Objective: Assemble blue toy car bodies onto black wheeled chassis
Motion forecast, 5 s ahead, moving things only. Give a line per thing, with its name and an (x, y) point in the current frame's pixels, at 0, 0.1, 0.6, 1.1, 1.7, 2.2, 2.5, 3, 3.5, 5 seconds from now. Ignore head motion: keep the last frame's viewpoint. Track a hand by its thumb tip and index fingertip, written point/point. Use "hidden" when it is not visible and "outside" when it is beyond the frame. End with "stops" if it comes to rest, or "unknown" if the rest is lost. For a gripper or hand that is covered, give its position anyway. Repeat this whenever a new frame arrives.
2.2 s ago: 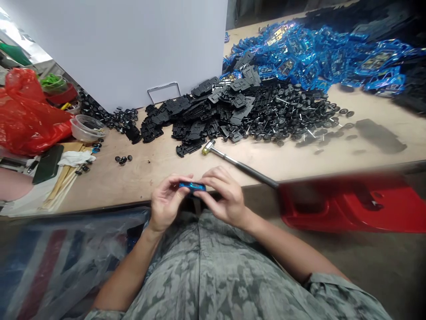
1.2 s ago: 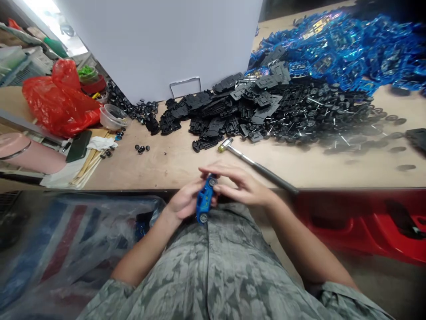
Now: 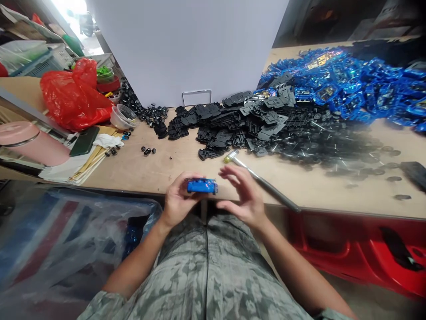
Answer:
blue toy car with black chassis: (202, 186) (206, 187) (209, 187) (209, 185) (205, 185) (206, 191) (205, 183) (198, 179) (199, 184) (198, 176)
small hammer with yellow tip: (260, 180) (260, 180) (260, 180) (260, 180) (260, 180) (260, 180) (260, 180) (258, 178) (232, 188) (267, 182)
left hand: (209, 195)/(202, 179) (209, 196)/(204, 180) (208, 193)/(209, 179) (208, 193)/(214, 180) (210, 194)/(211, 178) (209, 196)/(212, 183) (208, 191)/(208, 175) (202, 183)/(197, 175) (200, 181)/(196, 180) (178, 155)/(202, 151)
right hand: (214, 203)/(221, 171) (213, 202)/(215, 176) (215, 191)/(213, 185) (214, 192)/(214, 184) (223, 189)/(225, 179) (214, 193)/(216, 187) (213, 188)/(216, 181) (262, 186)/(265, 184) (244, 207)/(236, 193) (209, 205)/(195, 198)

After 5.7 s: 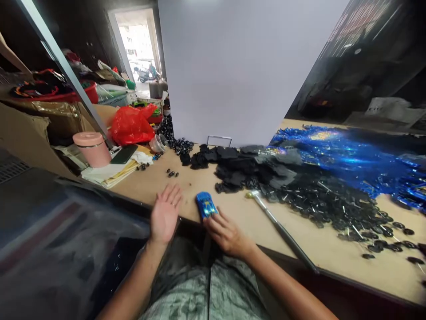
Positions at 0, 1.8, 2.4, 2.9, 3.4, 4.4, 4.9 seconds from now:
black plastic car chassis: hidden (184, 168) (209, 196) (208, 195) (214, 190) (208, 199) (223, 208)
small motor unit with black wheels: hidden hidden (198, 186) (200, 187) (227, 198) (240, 209) (224, 210)
left hand: (158, 190)/(172, 183) (108, 234)/(103, 229) (196, 186)/(203, 187) (198, 187)/(202, 187) (229, 205)/(230, 203) (204, 206)/(200, 196) (214, 207)/(218, 205)
right hand: (209, 233)/(201, 228) (185, 179)/(187, 176) (214, 214)/(210, 209) (212, 205)/(208, 195) (229, 204)/(228, 196) (243, 211)/(240, 206) (229, 213)/(226, 209)

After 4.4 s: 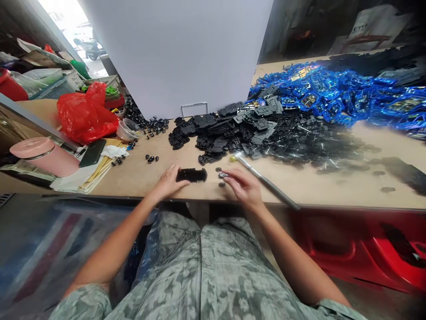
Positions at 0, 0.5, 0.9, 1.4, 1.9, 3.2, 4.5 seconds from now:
black plastic car chassis: (192, 175) (205, 180) (202, 182) (199, 183) (199, 181) (203, 172) (217, 197)
small motor unit with black wheels: (222, 176) (208, 181) (203, 181) (200, 181) (200, 178) (198, 181) (212, 208)
metal axle with black wheels: hidden hidden hidden hidden hidden (253, 142) (223, 182)
left hand: (190, 182)/(184, 174) (197, 181)/(201, 178) (200, 182)/(203, 181) (200, 179)/(203, 181) (203, 183)/(204, 180) (195, 176)/(196, 164) (221, 194)/(228, 181)
right hand: (224, 177)/(221, 173) (214, 182)/(210, 179) (208, 181)/(203, 179) (205, 181)/(200, 179) (202, 185)/(209, 181) (246, 151)/(248, 153) (238, 197)/(231, 195)

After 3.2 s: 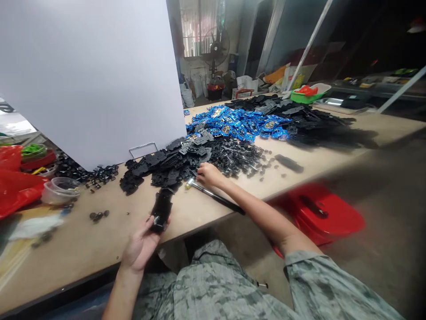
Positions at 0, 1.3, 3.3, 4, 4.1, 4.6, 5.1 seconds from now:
black plastic car chassis: (161, 211) (174, 234) (171, 220) (158, 228) (158, 229) (158, 230) (162, 226)
small motor unit with black wheels: (158, 223) (172, 249) (176, 230) hidden hidden hidden (168, 232)
metal axle with black wheels: (199, 169) (177, 216) (166, 206) hidden hidden hidden (155, 216)
shiny blue toy car body: hidden hidden hidden (155, 219) (154, 219) (154, 222) (169, 207)
left hand: (152, 220)/(153, 205) (178, 229)/(183, 213) (158, 209)/(172, 201) (147, 217)/(155, 210) (147, 217)/(155, 210) (144, 217)/(153, 208) (147, 217)/(159, 207)
right hand: (197, 177)/(199, 179) (190, 226)/(187, 227) unknown

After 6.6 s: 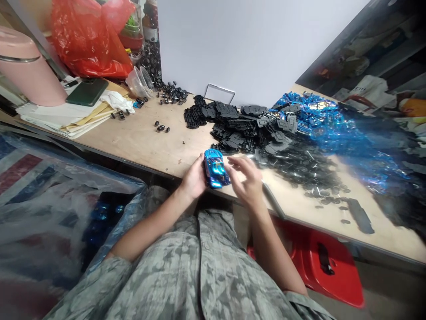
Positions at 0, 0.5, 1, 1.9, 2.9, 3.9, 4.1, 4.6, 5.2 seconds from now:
black plastic car chassis: (210, 173) (214, 168) (216, 169) (220, 170) (219, 169) (220, 171) (222, 172) (230, 175) (225, 177)
shiny blue toy car body: (216, 168) (219, 164) (222, 165) (225, 166) (225, 166) (226, 169) (227, 168) (230, 171) (224, 181)
left hand: (203, 153)/(218, 153) (209, 152)/(224, 153) (211, 151)/(231, 154) (236, 167)/(233, 167) (212, 154)/(230, 162) (238, 172)/(232, 168) (239, 174)/(233, 168) (239, 186)/(236, 174) (225, 183)/(224, 176)
right hand: (224, 168)/(224, 162) (227, 181)/(218, 177) (230, 185)/(224, 180) (229, 189)/(227, 182) (231, 189)/(227, 182) (229, 193)/(227, 189) (229, 194)/(227, 189) (242, 185)/(256, 166) (230, 186)/(230, 178)

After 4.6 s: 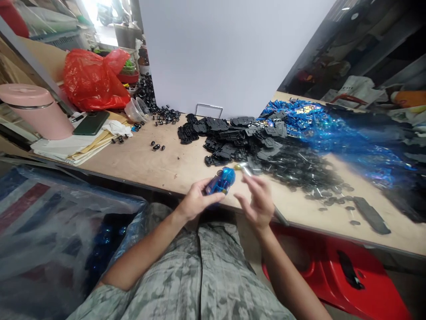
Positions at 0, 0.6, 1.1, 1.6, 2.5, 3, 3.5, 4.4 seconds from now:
shiny blue toy car body: (220, 181) (218, 192) stops
left hand: (228, 195)/(227, 184) (218, 194)/(218, 187) (219, 193)/(217, 189) (221, 193)/(216, 187) (221, 191)/(217, 186) (220, 193)/(218, 186) (220, 193)/(217, 189) (219, 192)/(214, 188)
right hand: (233, 194)/(242, 175) (223, 196)/(224, 188) (225, 198)/(222, 190) (225, 198)/(222, 188) (223, 199)/(222, 187) (223, 198)/(223, 187) (221, 198)/(222, 188) (219, 200)/(220, 191)

